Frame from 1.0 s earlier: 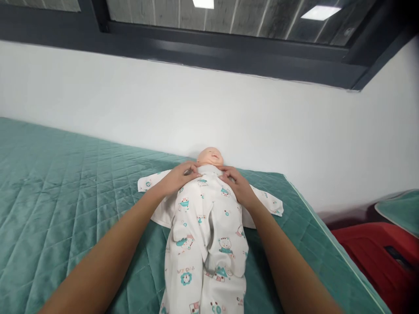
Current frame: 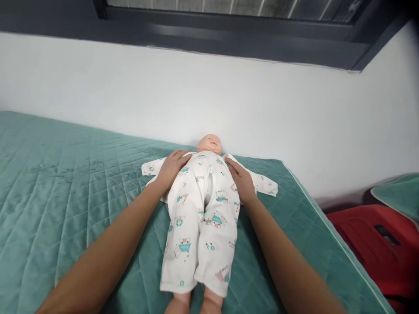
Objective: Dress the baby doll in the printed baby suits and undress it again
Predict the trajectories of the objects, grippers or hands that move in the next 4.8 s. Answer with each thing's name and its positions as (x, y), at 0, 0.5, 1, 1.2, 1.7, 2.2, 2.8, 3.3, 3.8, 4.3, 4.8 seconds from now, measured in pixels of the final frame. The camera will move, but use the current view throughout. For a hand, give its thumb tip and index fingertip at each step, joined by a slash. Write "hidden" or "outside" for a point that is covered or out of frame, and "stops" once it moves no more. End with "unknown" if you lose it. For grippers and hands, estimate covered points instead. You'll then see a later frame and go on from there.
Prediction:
white printed baby pants: (203, 214) (203, 214) (202, 214) (201, 213) (201, 216) (202, 217) (204, 229) (200, 225) (201, 223) (201, 224) (208, 214)
left hand: (188, 165)/(194, 156) (161, 290)/(173, 275) (160, 293)/(167, 293) (163, 296)/(170, 290) (151, 312)/(156, 303) (186, 308)/(202, 289) outside (172, 302)/(162, 267) (161, 313)/(161, 271) (183, 209)/(188, 202) (193, 205)/(195, 195)
right hand: (230, 166)/(224, 159) (197, 294)/(190, 281) (193, 293)/(183, 296) (191, 293)/(182, 294) outside (226, 304)/(223, 288) outside outside/(223, 306) (242, 240)/(232, 224) (232, 205)/(225, 204) (243, 216)/(234, 222)

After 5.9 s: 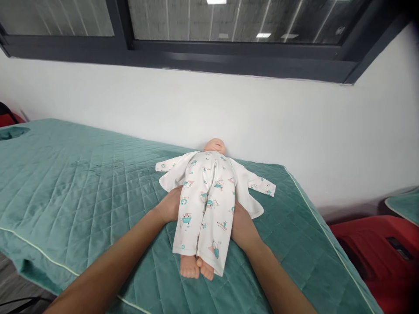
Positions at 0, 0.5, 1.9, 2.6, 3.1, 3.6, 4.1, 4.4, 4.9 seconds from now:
white printed baby pants: (208, 208) (207, 210) (205, 210) (204, 210) (204, 201) (200, 211) (205, 203) (205, 206) (203, 222)
left hand: (195, 204)/(196, 199) (184, 200)/(184, 204) (182, 276)/(191, 268) (176, 273)/(176, 245) (172, 256)/(179, 255) (158, 273)/(164, 272) (195, 270)/(205, 256) (194, 269)/(205, 260) (161, 220)/(176, 208)
right hand: (220, 208)/(213, 195) (220, 219)/(213, 207) (234, 204)/(229, 205) (219, 234)/(212, 230) (196, 261)/(187, 252) (193, 283)/(183, 280) (219, 278)/(214, 266) (227, 278)/(220, 280) (247, 237)/(235, 229)

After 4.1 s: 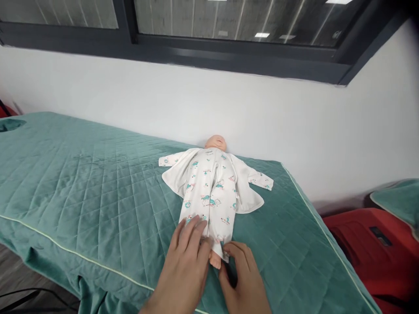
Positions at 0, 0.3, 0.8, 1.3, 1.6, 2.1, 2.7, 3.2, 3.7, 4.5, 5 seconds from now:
white printed baby pants: (211, 194) (211, 196) (208, 213) stops
white printed baby shirt: (213, 163) (213, 163) (213, 163) (214, 166) (214, 168) (213, 168) (211, 171) (214, 175) stops
left hand: (204, 252)/(212, 240) (204, 251)/(213, 243) (169, 209)/(183, 199) (175, 197)/(179, 201) (166, 178)/(167, 175) (162, 172)/(162, 174) (196, 165)/(201, 165) (213, 145)/(214, 147) (217, 143)/(218, 146) (217, 150)/(217, 149) (221, 147)/(220, 149)
right hand: (225, 260)/(221, 249) (233, 258)/(228, 259) (250, 224)/(239, 217) (246, 217)/(238, 221) (260, 203)/(256, 199) (269, 191)/(268, 197) (237, 162)/(235, 169) (221, 152)/(226, 157) (226, 147)/(225, 153) (219, 149)/(218, 149) (215, 154)/(217, 153)

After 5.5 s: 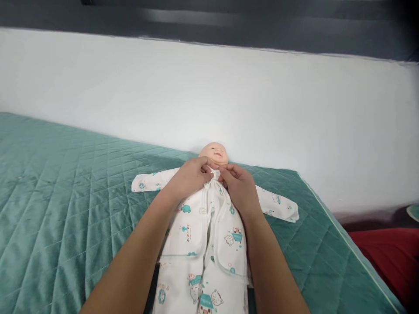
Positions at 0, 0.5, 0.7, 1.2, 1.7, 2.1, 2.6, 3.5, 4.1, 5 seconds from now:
left hand: (212, 174)/(219, 170) (214, 171)/(221, 174) (213, 172)/(215, 175) (214, 167)/(217, 170) (215, 166)/(220, 173) (212, 167)/(220, 167) (205, 198)/(205, 194) (215, 194)/(215, 197) (218, 202)/(208, 196) (214, 200)/(214, 192)
right hand: (221, 168)/(218, 173) (220, 166)/(219, 177) (222, 166)/(218, 174) (221, 168)/(229, 184) (220, 167)/(220, 183) (230, 166)/(226, 179) (217, 202)/(222, 204) (216, 197)/(214, 195) (211, 204)/(213, 196) (207, 211)/(209, 199)

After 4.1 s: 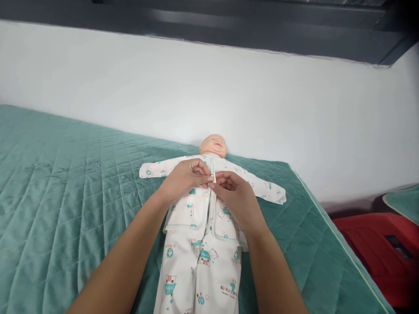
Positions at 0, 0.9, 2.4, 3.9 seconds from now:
left hand: (218, 178)/(210, 175) (215, 178)/(215, 172) (212, 198)/(208, 200) (204, 198)/(207, 196)
right hand: (212, 181)/(213, 177) (209, 188)/(210, 179) (216, 196)/(226, 208) (212, 180)/(215, 193)

